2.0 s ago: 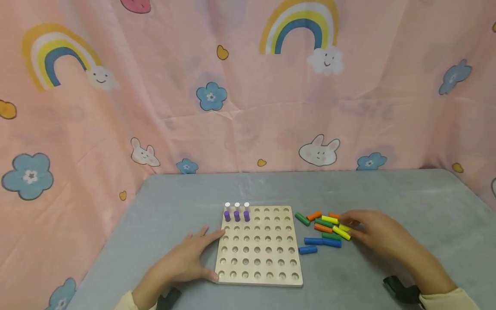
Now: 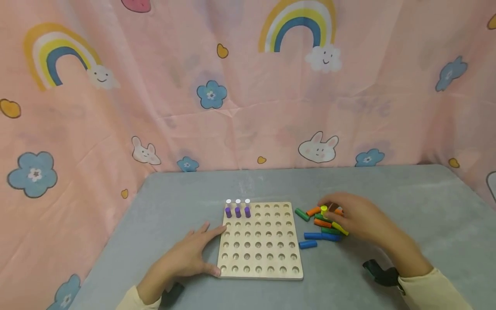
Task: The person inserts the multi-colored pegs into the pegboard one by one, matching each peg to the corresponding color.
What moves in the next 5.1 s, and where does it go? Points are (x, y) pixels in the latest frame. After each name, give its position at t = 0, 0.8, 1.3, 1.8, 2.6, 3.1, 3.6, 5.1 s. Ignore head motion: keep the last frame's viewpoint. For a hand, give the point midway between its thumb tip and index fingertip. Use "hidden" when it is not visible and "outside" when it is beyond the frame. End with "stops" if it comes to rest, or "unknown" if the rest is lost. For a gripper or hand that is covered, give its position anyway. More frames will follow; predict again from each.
yellow peg: (325, 211) (250, 218) (228, 216) (226, 222) stops
yellow peg: (340, 229) (340, 229) (340, 229) (340, 229) (340, 229) (340, 229) (341, 227) (319, 217)
right hand: (326, 212) (255, 220) (234, 217) (234, 220) (312, 222) (338, 224) (343, 227) (321, 218)

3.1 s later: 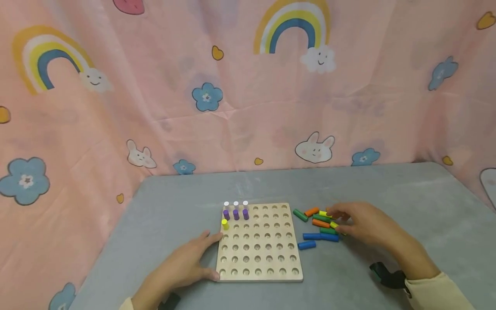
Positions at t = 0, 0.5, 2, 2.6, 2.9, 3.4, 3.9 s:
yellow peg: (336, 226) (339, 227) (317, 218) (256, 226) (246, 224) (234, 221) (236, 223)
right hand: (336, 224) (341, 227) (319, 219) (262, 226) (250, 225) (240, 220) (244, 222)

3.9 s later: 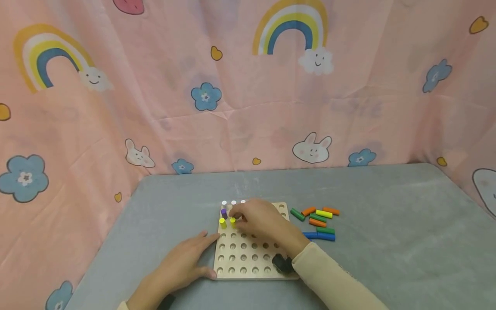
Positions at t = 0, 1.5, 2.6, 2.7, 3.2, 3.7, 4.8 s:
yellow peg: (324, 214) (328, 218) (336, 225) (335, 224) (327, 218) (281, 218) (243, 222)
right hand: (241, 221) (332, 221) (333, 227) (333, 225) (328, 218) (286, 218) (247, 223)

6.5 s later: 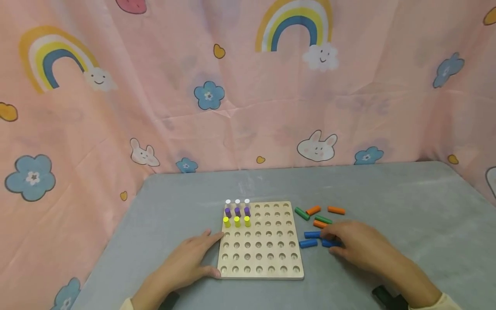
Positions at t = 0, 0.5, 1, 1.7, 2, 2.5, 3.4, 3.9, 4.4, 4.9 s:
blue peg: (329, 244) (328, 242) (326, 241) (284, 231) (254, 230) (229, 228) (227, 231) stops
right hand: (329, 247) (328, 245) (326, 245) (290, 232) (258, 229) (235, 228) (259, 238) (310, 240) (308, 252) (308, 239)

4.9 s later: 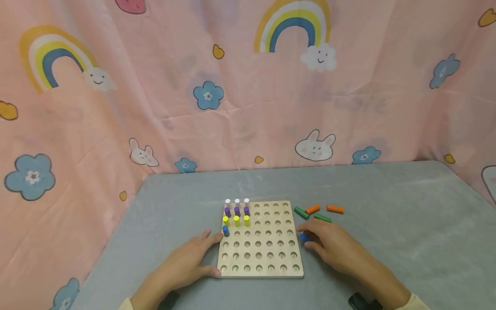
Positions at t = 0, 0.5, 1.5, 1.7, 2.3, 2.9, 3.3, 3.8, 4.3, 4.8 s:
blue peg: (304, 239) (308, 235) (239, 226) (235, 225) (236, 230) stops
right hand: (306, 239) (309, 237) (243, 227) (240, 226) (245, 230) (296, 242) (311, 233) (313, 237) (313, 239) (309, 234)

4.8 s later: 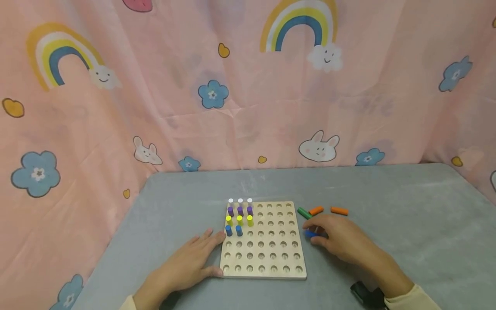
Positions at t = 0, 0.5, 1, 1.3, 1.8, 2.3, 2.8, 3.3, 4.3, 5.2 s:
blue peg: (310, 234) (310, 232) (308, 229) (298, 225) (266, 226) (250, 228) stops
right hand: (312, 235) (310, 234) (311, 231) (301, 227) (271, 227) (254, 229) (253, 229) (267, 231) (330, 233) (334, 239)

